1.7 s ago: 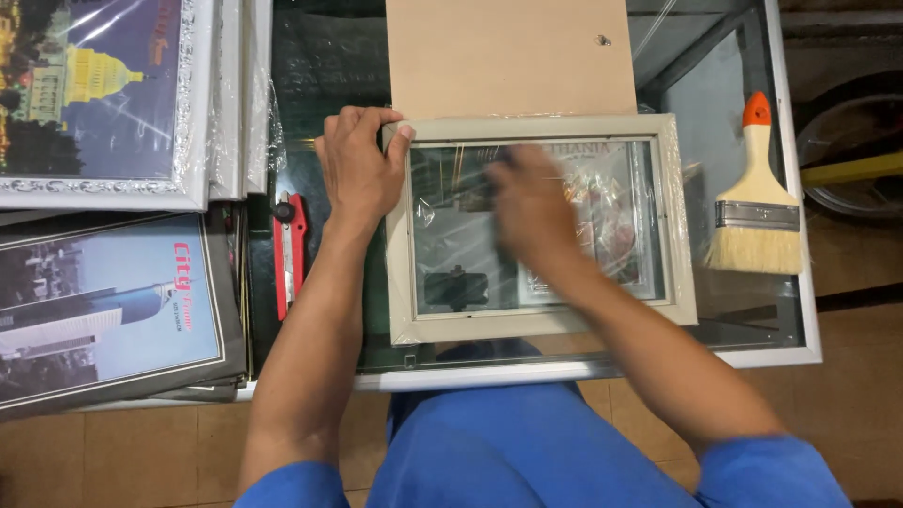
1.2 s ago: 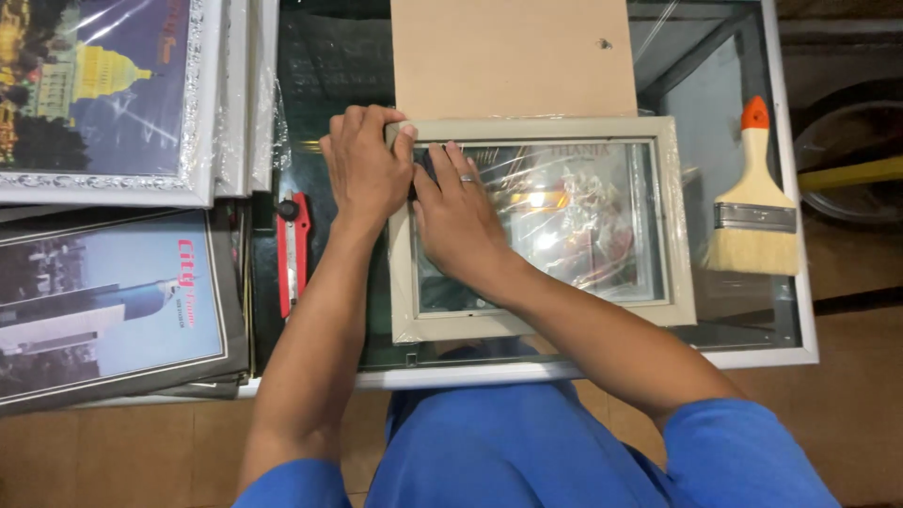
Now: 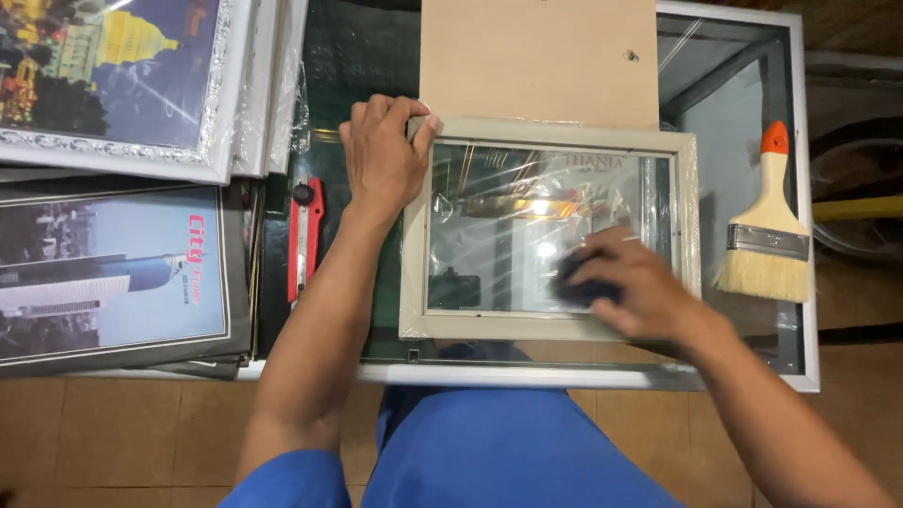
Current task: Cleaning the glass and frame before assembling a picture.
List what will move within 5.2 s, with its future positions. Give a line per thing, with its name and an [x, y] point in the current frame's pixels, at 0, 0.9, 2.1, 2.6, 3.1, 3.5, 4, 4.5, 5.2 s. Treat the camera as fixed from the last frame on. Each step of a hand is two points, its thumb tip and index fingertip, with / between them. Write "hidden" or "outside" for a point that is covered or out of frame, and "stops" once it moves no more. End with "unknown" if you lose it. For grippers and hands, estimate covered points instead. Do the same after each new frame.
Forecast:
dark blue cloth: [581, 278] [531, 170] [491, 188] [471, 228] [629, 167] [485, 178] [541, 179] [596, 180] [571, 224]
right hand: [598, 304]/[579, 285] [505, 196]/[519, 152] [503, 185]/[505, 168] [483, 208]/[476, 160] [621, 179]/[647, 171] [495, 193]/[495, 180] [439, 201]/[437, 161] [576, 198]/[606, 175] [565, 242]/[567, 223]

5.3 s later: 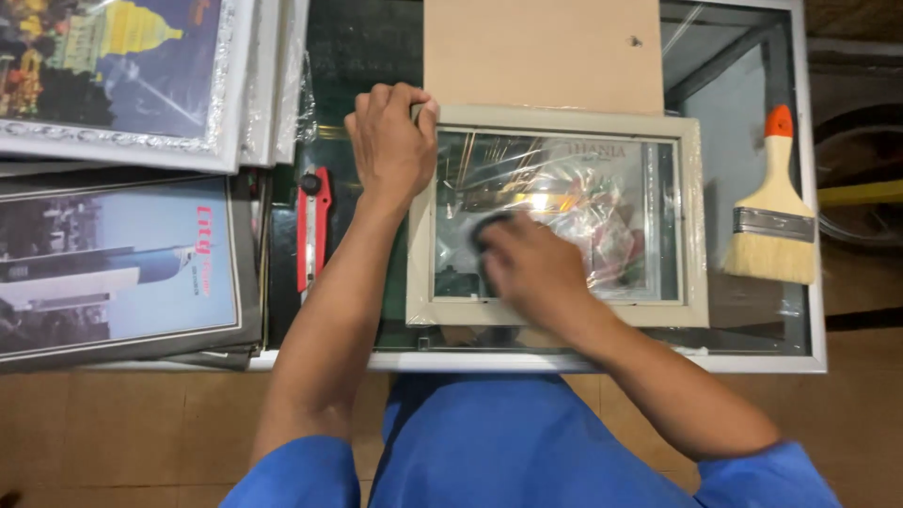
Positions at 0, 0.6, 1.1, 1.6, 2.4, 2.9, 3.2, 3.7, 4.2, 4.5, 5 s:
dark blue cloth: [490, 231] [459, 273] [479, 152] [639, 244] [637, 261] [457, 224] [655, 206] [592, 179] [461, 156] [649, 145] [460, 222]
right hand: [491, 261]/[485, 236] [472, 304]/[461, 288] [490, 157]/[487, 148] [653, 247]/[645, 230] [641, 285]/[631, 270] [459, 246]/[453, 229] [649, 213]/[666, 205] [592, 196]/[591, 176] [464, 176]/[470, 157] [647, 158]/[665, 151] [468, 252]/[459, 241]

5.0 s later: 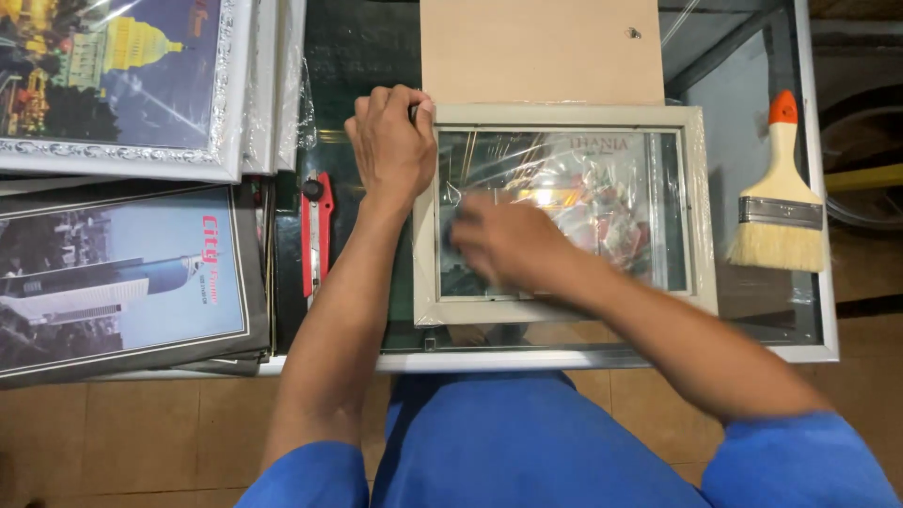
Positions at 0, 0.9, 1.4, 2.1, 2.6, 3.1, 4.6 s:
dark blue cloth: [463, 222] [645, 192] [449, 251] [438, 232] [560, 209] [657, 177] [480, 165]
right hand: [472, 251]/[462, 241] [651, 209]/[649, 197] [449, 276]/[449, 261] [422, 253]/[431, 238] [561, 216]/[562, 212] [652, 188]/[671, 178] [487, 172]/[491, 160]

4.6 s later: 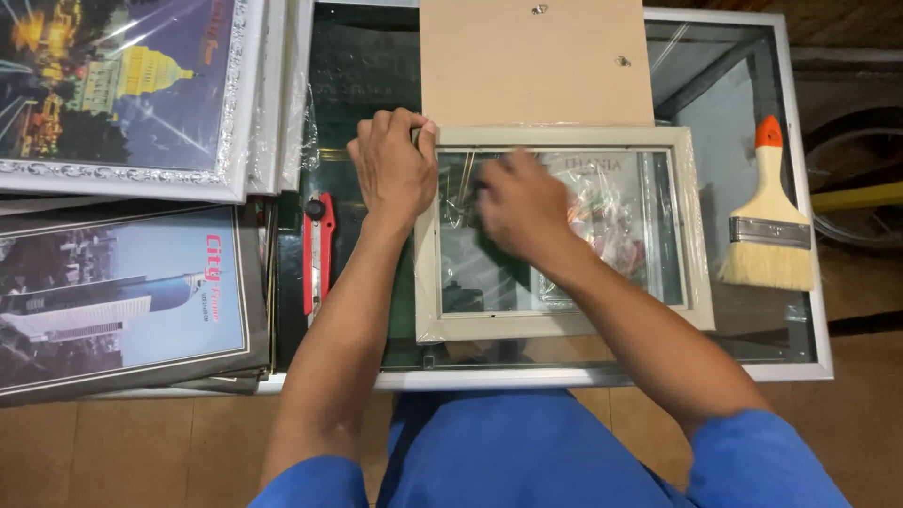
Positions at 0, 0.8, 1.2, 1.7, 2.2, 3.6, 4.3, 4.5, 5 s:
dark blue cloth: [480, 188] [462, 147] [648, 155] [639, 270] [565, 249] [618, 162] [477, 279] [622, 241] [520, 264]
right hand: [486, 194]/[490, 182] [457, 169]/[460, 162] [656, 166]/[654, 157] [660, 295]/[646, 284] [567, 268]/[564, 257] [616, 174]/[621, 159] [483, 302]/[473, 290] [630, 246]/[629, 233] [523, 287]/[519, 271]

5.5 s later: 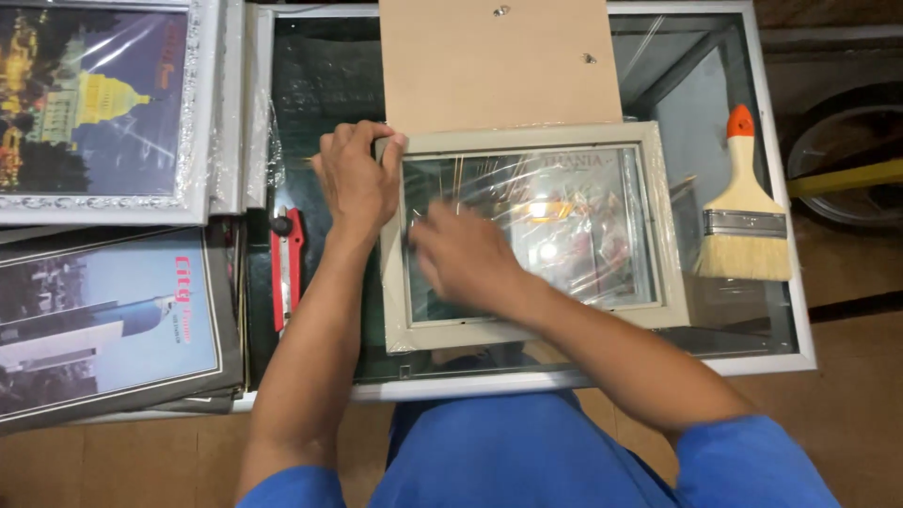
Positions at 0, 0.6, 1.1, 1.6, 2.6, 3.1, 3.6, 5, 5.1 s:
dark blue cloth: [422, 230] [447, 211] [502, 178] [593, 188] [507, 268] [407, 207] [688, 74] [705, 87] [705, 87]
wide paintbrush with orange-tipped handle: [744, 206] [744, 206] [744, 206] [744, 206] [744, 206] [744, 206] [744, 206] [442, 81] [427, 71]
right hand: [427, 255]/[422, 241] [453, 218]/[456, 204] [505, 185]/[511, 178] [586, 198]/[595, 182] [519, 300]/[507, 275] [417, 220]/[418, 208] [688, 82]/[693, 73] [534, 92]/[545, 69] [490, 85]/[495, 34]

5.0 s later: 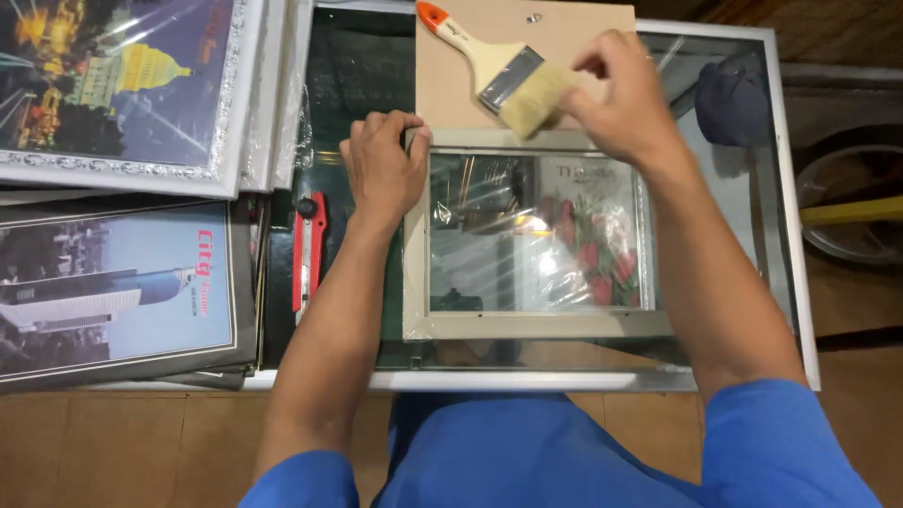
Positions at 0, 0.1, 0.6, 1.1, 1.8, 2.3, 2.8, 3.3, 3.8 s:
wide paintbrush with orange-tipped handle: [498, 68] [482, 58] [458, 51] [670, 126] [694, 185] [537, 255] [695, 276] [631, 254] [583, 220]
right hand: [568, 95]/[581, 73] [524, 85]/[534, 36] [465, 102]/[478, 27] [645, 192]/[649, 105] [674, 247]/[674, 184] [501, 312]/[521, 284] [687, 313]/[648, 295] [622, 288]/[590, 276] [574, 248]/[572, 226]

